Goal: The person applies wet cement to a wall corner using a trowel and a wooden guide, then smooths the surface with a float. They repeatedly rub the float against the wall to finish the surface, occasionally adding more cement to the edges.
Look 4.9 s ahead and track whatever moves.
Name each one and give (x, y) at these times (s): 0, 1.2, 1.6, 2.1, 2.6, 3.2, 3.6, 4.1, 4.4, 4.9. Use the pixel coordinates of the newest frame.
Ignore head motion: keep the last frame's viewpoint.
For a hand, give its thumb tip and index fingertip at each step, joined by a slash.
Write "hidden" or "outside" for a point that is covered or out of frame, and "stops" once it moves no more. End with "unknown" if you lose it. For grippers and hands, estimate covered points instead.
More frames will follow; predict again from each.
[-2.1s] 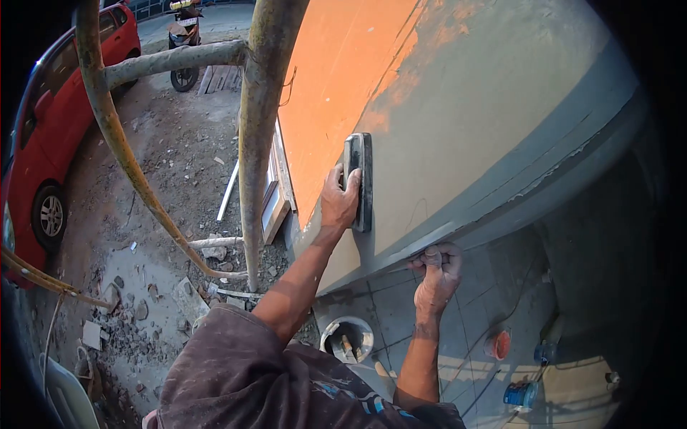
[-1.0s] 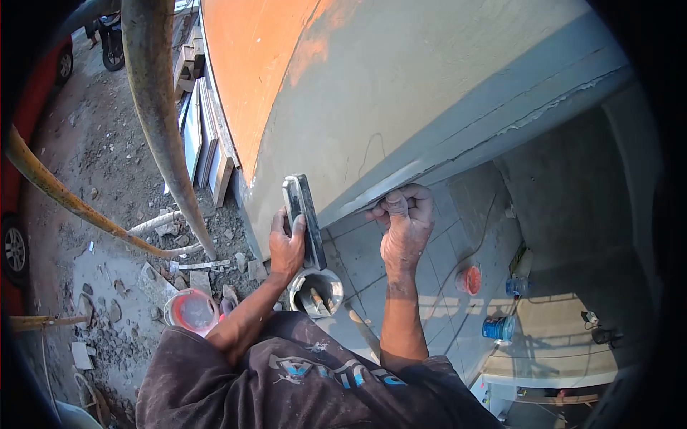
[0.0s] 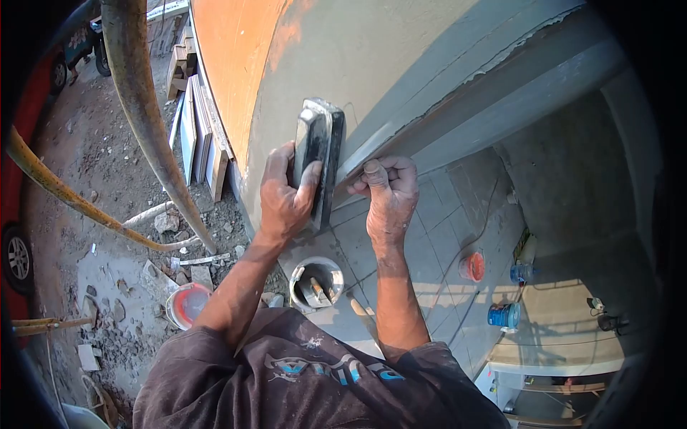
black rubber hand float: (319, 159) (299, 207) (308, 190) (278, 189) (267, 148) (295, 130) (293, 108) (283, 130) (259, 129) (274, 126)
left hand: (310, 166)/(297, 148) (294, 199)/(284, 186) (301, 185)/(287, 169) (277, 177)/(270, 174) (264, 138)/(261, 143) (283, 131)/(271, 122) (281, 110)/(272, 105) (274, 128)/(264, 122) (257, 123)/(255, 129) (265, 127)/(260, 126)

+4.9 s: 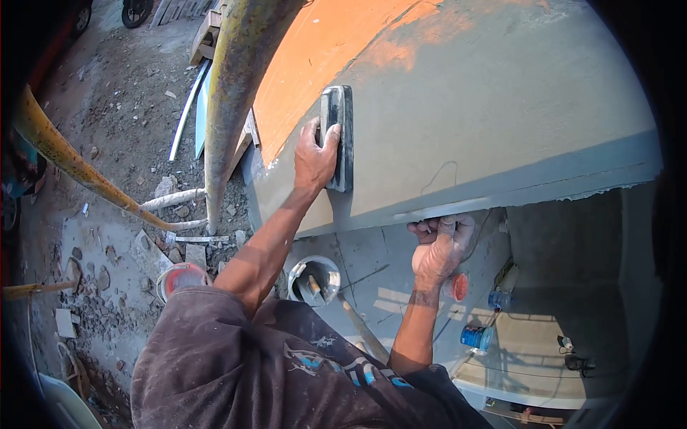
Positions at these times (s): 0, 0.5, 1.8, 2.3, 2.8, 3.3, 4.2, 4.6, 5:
black rubber hand float: (337, 136) (385, 145) (386, 168) (364, 175) (387, 182) (393, 183) (544, 100) (313, 223) (334, 202)
left hand: (331, 136)/(320, 131) (370, 146)/(356, 128) (372, 179)/(359, 152) (352, 174)/(343, 152) (381, 179)/(372, 151) (393, 187)/(387, 155) (542, 111)/(518, 75) (313, 221)/(303, 211) (323, 207)/(311, 195)

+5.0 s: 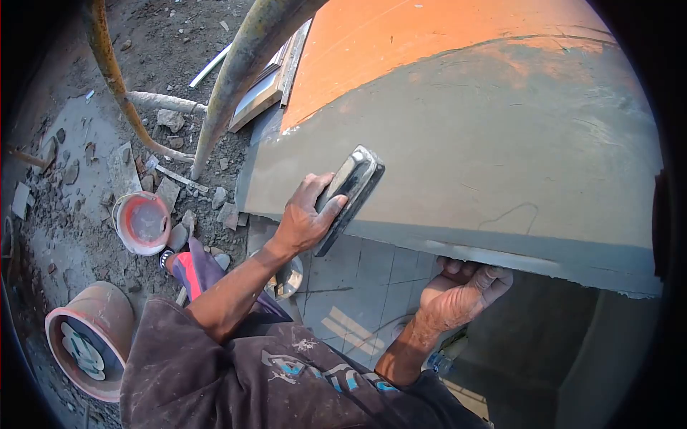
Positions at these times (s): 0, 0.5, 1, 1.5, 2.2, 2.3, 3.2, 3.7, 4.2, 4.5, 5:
black rubber hand float: (349, 196) (340, 197) (325, 201) (313, 191) (340, 173) (321, 192) (339, 214) (334, 202) (340, 206) (464, 208) (459, 240)
left hand: (336, 195)/(326, 176) (330, 192)/(320, 174) (320, 185)/(311, 174) (317, 180)/(308, 171) (341, 155)/(325, 157) (324, 173)/(312, 173) (346, 200)/(335, 181) (342, 191)/(332, 177) (347, 195)/(338, 176) (448, 218)/(441, 175) (435, 247)/(433, 205)
right hand: (499, 269)/(495, 262) (502, 271)/(510, 258) (500, 273)/(507, 259) (502, 272)/(506, 260) (500, 270)/(497, 261) (498, 271)/(496, 262) (493, 269)/(490, 263) (490, 270)/(487, 262) (487, 270)/(485, 260) (485, 266)/(484, 259) (489, 264)/(486, 260)

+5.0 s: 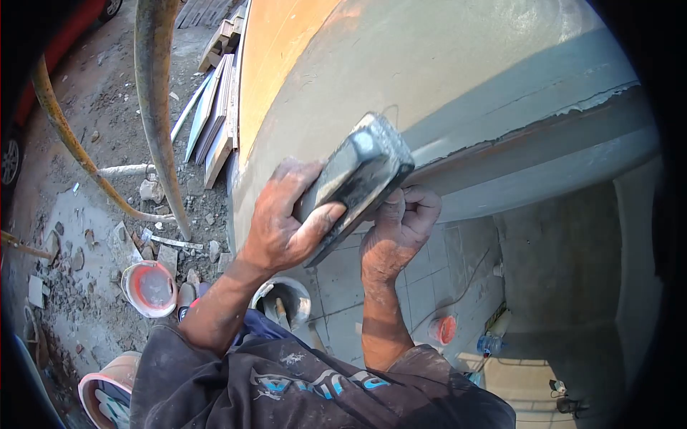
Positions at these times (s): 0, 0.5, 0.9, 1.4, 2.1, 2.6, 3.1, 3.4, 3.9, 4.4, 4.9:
black rubber hand float: (354, 184) (302, 210) (275, 184) (266, 200) (247, 225) (246, 206) (246, 182) (255, 206) (256, 214) (244, 225) (243, 214)
left hand: (326, 199)/(313, 163) (288, 217)/(276, 195) (267, 188)/(262, 181) (255, 198)/(251, 194) (243, 212)/(238, 216) (243, 195)/(239, 200) (243, 174)/(240, 181) (248, 196)/(245, 198) (248, 204)/(245, 205) (240, 214)/(238, 221) (239, 205)/(236, 211)
right hand: (393, 192)/(405, 195) (394, 193)/(406, 193) (395, 192)/(407, 194) (408, 189)/(415, 184) (426, 196)/(432, 179) (439, 205)/(439, 183) (431, 199)/(435, 178) (427, 188)/(434, 169) (419, 184)/(433, 165) (427, 195)/(439, 170) (427, 193)/(437, 170)

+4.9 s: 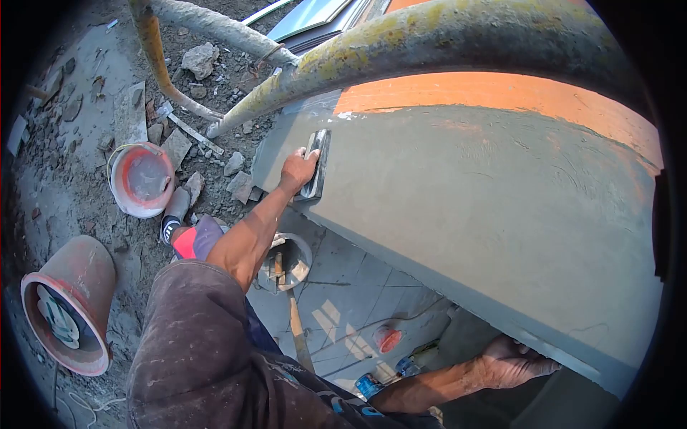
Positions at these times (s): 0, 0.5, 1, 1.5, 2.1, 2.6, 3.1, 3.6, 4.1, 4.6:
black rubber hand float: (315, 165) (305, 177) (257, 240) (256, 198) (274, 185) (280, 178) (302, 171) (326, 186) (314, 169) (316, 183)
left hand: (319, 154)/(306, 154) (311, 165)/(297, 166) (256, 230)/(248, 230) (255, 184)/(252, 191) (277, 175)/(273, 173) (284, 174)/(282, 168) (302, 172)/(301, 163) (324, 191)/(326, 174) (311, 170)/(311, 160) (312, 185)/(313, 170)
right hand: (561, 362)/(569, 340) (561, 363)/(570, 343) (535, 349)/(542, 336) (427, 292)/(462, 300) (391, 267)/(404, 264) (389, 272)/(407, 267) (394, 268)/(415, 273) (390, 269)/(410, 273) (389, 268)/(412, 275) (390, 268)/(412, 268)

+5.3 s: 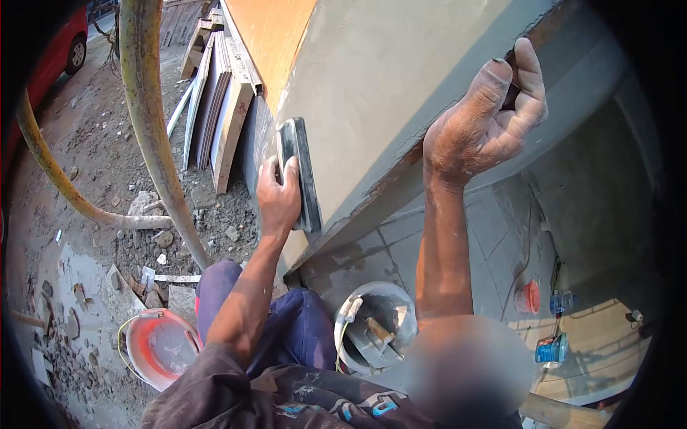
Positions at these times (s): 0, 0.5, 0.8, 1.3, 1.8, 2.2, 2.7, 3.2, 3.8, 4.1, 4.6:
black rubber hand float: (298, 175) (301, 107) (322, 186) (327, 164) (341, 120) outside outside outside (291, 161) (331, 172) (321, 162)
left hand: (297, 160)/(288, 156) (303, 94)/(295, 98) (317, 170)/(305, 152) (322, 148)/(312, 131) (341, 99)/(328, 80) outside outside unknown
right hand: (502, 70)/(516, 51) (490, 65)/(511, 48) (485, 65)/(509, 50) (482, 66)/(509, 51) (493, 72)/(515, 53) (496, 73)/(514, 53) (523, 97)/(518, 54) (546, 127)/(518, 55) (525, 105)/(517, 52) (531, 105)/(515, 53) (521, 93)/(511, 53)

